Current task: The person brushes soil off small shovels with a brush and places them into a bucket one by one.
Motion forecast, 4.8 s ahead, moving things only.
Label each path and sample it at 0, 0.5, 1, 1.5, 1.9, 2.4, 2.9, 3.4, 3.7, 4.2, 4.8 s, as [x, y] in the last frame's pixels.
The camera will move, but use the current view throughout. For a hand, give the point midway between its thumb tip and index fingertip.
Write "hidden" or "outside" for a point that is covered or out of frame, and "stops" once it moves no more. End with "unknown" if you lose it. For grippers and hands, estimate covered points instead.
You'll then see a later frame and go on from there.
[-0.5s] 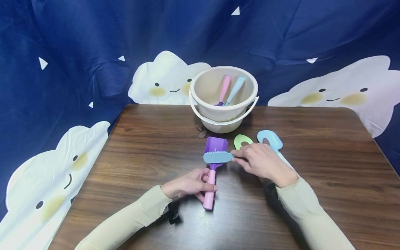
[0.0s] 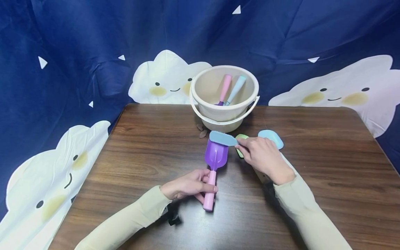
purple shovel with pink handle: [213, 172] [210, 165] [210, 166] [212, 166] [211, 167] [212, 169] [212, 170] [209, 164] [208, 163] [211, 164] [213, 171]
light blue brush: [231, 141] [227, 156] [230, 146] [231, 141] [225, 157] [230, 146] [236, 138] [248, 133] [249, 135] [234, 147] [227, 160]
left hand: [221, 187] [219, 180] [220, 181] [221, 182] [221, 182] [220, 185] [220, 186] [215, 178] [216, 174] [217, 175] [221, 185]
right hand: [244, 148] [237, 158] [241, 150] [240, 150] [234, 160] [239, 149] [246, 142] [257, 137] [258, 139] [243, 151] [237, 160]

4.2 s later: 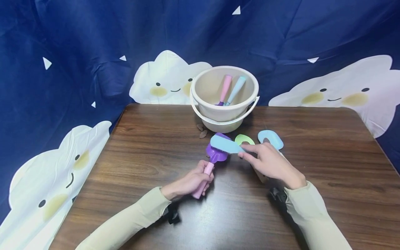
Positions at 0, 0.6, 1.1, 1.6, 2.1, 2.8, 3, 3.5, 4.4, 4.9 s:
purple shovel with pink handle: [211, 164] [213, 171] [214, 172] [213, 166] stops
light blue brush: [234, 147] [227, 159] [236, 140] [228, 157] [240, 140] [228, 157] [232, 149] [238, 141] [240, 141] [228, 154]
left hand: [217, 174] [221, 185] [222, 185] [223, 179] [222, 185] [222, 184] [222, 186] [222, 183] stops
right hand: [242, 151] [236, 159] [243, 145] [239, 159] [249, 144] [238, 159] [242, 152] [246, 145] [248, 145] [238, 156]

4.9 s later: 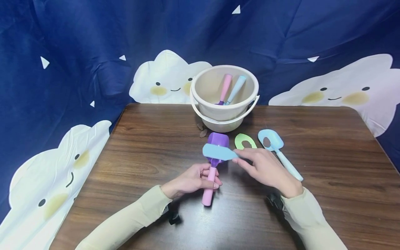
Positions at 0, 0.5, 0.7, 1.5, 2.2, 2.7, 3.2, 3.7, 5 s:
purple shovel with pink handle: [213, 168] [214, 174] [214, 175] [212, 116] [220, 94] stops
light blue brush: [227, 153] [235, 145] [240, 142] [265, 139] [269, 139] [274, 137] [274, 139] [273, 140] [253, 151]
green trowel with wooden handle: [246, 147] [246, 147] [246, 147] [246, 147] [246, 147] [246, 147] [246, 147] [246, 147] [231, 167]
brown soil clump: [247, 144] [247, 144] [247, 144] [247, 144] [247, 144] [247, 144] [247, 144] [247, 144] [231, 151]
left hand: [223, 182] [221, 189] [220, 191] [223, 122] [219, 106] [240, 150] [261, 172] [260, 170] [240, 186]
right hand: [238, 155] [243, 148] [249, 146] [275, 144] [280, 143] [285, 142] [285, 144] [283, 145] [262, 155]

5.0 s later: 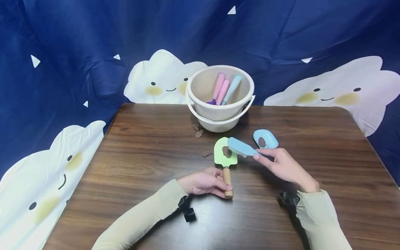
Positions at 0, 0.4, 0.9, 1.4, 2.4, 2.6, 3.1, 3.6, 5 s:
light blue brush: [248, 151] [236, 163] [235, 165] [238, 161] [241, 148] [240, 147] [237, 164] [241, 157] [236, 157]
green trowel with wooden handle: [226, 167] [223, 170] [226, 173] [227, 176] [226, 181] [224, 178] [222, 172] [224, 174] [224, 175]
brown soil clump: [227, 151] [222, 151] [227, 154] [231, 148] hidden hidden [248, 150] stops
left hand: [236, 186] [235, 188] [236, 191] [235, 195] [233, 200] [231, 196] [229, 191] [230, 194] [231, 194]
right hand: [258, 155] [245, 165] [244, 167] [248, 162] [252, 151] [251, 150] [246, 165] [250, 159] [246, 159]

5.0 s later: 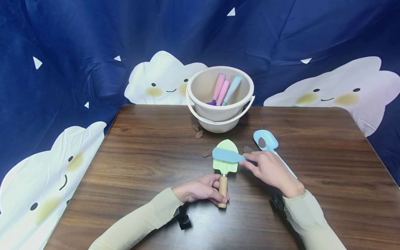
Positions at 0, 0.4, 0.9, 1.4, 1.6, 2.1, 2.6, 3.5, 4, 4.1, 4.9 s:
light blue brush: [236, 158] [245, 144] [236, 165] [241, 154] [246, 144] [236, 163] [246, 149] [259, 139] [260, 137] [261, 137] [256, 141]
left hand: [232, 195] [231, 195] [231, 191] [232, 197] [232, 197] [231, 192] [230, 195] [226, 189] [228, 190] [227, 192] [230, 183]
right hand: [246, 159] [253, 149] [246, 166] [252, 156] [255, 148] [246, 164] [255, 153] [269, 144] [270, 143] [271, 143] [266, 146]

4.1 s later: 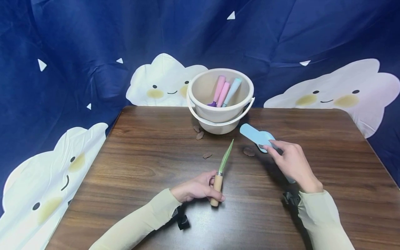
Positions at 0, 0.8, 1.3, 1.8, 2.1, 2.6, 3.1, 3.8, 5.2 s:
light blue brush: [261, 138] [256, 142] [232, 158] [231, 162] [238, 151] [246, 143] [238, 165] [248, 142] [245, 143]
green trowel with wooden handle: [221, 173] [222, 170] [224, 171] [224, 173] [225, 178] [224, 174] [223, 172] [227, 179] [227, 177]
left hand: [228, 193] [230, 184] [231, 187] [232, 189] [231, 195] [230, 192] [231, 187] [231, 196] [232, 194]
right hand: [271, 144] [265, 146] [243, 162] [241, 164] [248, 154] [255, 148] [249, 166] [258, 146] [254, 147]

